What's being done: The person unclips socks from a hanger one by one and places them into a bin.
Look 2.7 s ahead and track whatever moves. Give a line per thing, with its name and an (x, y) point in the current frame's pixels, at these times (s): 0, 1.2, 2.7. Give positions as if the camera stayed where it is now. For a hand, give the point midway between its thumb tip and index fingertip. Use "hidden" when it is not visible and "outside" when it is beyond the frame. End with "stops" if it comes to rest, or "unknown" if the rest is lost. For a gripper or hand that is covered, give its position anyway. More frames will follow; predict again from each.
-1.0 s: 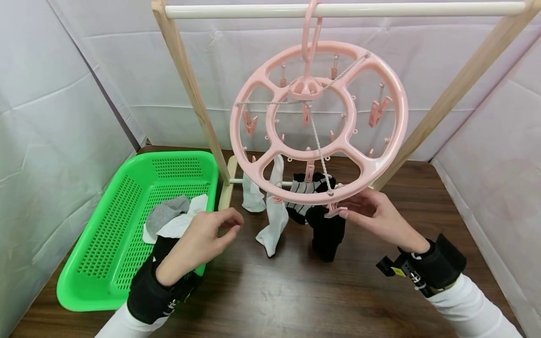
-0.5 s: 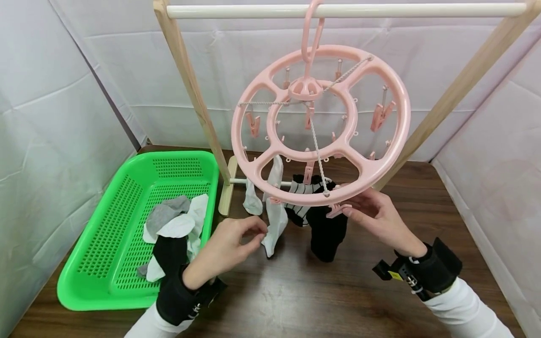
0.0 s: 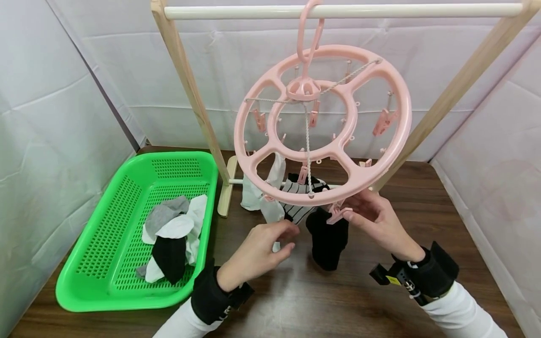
black sock: (327, 239) (322, 247) (262, 232)
left hand: (298, 236) (314, 233) (251, 227)
right hand: (340, 200) (336, 203) (320, 227)

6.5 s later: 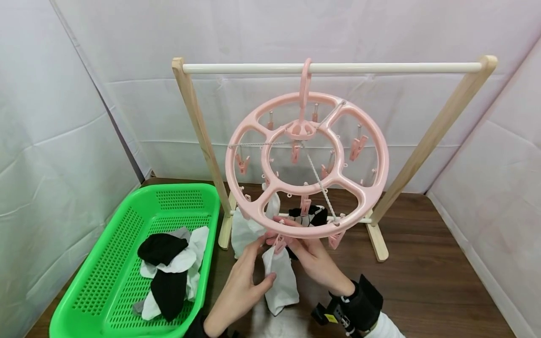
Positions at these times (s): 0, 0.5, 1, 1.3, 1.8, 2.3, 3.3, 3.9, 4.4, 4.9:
white sock: (281, 280) (284, 287) (284, 293) (280, 300) (262, 296) (235, 275) (149, 255) stops
left hand: (274, 251) (277, 261) (273, 271) (273, 276) (255, 275) (221, 252) (155, 215) (193, 230) (227, 243) (230, 246)
right hand: (282, 226) (278, 240) (285, 243) (291, 229) (290, 231) (292, 228) (298, 254) (334, 247) (344, 212) (332, 200)

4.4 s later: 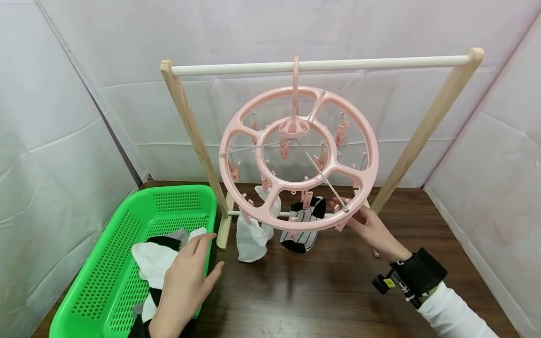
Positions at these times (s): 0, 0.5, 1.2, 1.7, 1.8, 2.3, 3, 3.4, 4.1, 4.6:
black and white striped sock: (302, 228) (302, 228) (302, 228) (302, 228) (302, 228) (302, 228) (298, 247) (297, 255) (279, 274) (273, 280)
left hand: (224, 245) (227, 248) (228, 251) (238, 254) (239, 255) (260, 256) (286, 245) (287, 251) (274, 266) (267, 272)
right hand: (337, 206) (325, 196) (314, 195) (312, 197) (305, 202) (301, 204) (305, 201) (314, 198) unknown

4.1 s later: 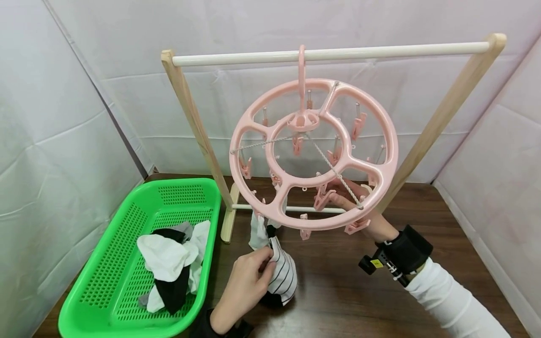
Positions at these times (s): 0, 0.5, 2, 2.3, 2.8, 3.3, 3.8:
black and white striped sock: (281, 270) (274, 276) (189, 264) (168, 259) (174, 271) stops
left hand: (277, 261) (269, 267) (185, 250) (163, 237) (164, 233) (187, 230) (212, 226)

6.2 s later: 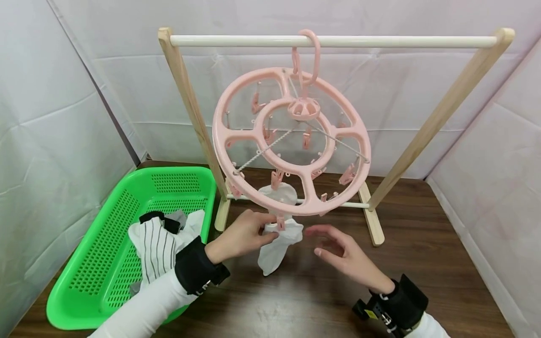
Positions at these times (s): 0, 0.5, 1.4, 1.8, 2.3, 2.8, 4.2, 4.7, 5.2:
white sock: (278, 244) (286, 251) (286, 254) (284, 257) (273, 265) (254, 250) (148, 216) (146, 235) (146, 235)
left hand: (279, 231) (288, 236) (288, 241) (284, 244) (273, 252) (258, 242) (142, 202) (133, 198) (175, 217)
right hand: (312, 237) (311, 220) (288, 221) (290, 219) (291, 218) (292, 218) (302, 196) (304, 192) (291, 185)

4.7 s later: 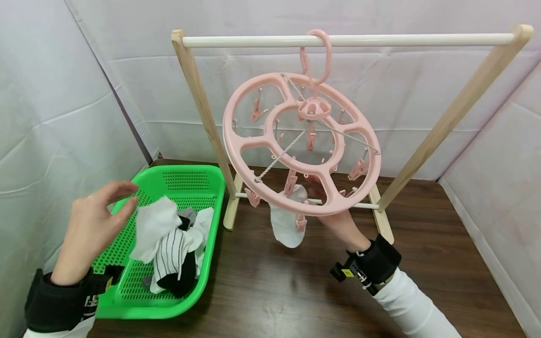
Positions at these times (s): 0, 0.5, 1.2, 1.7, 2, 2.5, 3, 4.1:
white sock: (288, 218) (288, 218) (288, 218) (288, 218) (288, 218) (288, 218) (289, 228) (235, 227)
left hand: (146, 194) (186, 214) (210, 234) (218, 236) (229, 238) (257, 216) (274, 219) (217, 216)
right hand: (312, 191) (299, 184) (287, 184) (283, 182) (287, 181) (289, 179) (290, 181) (306, 181)

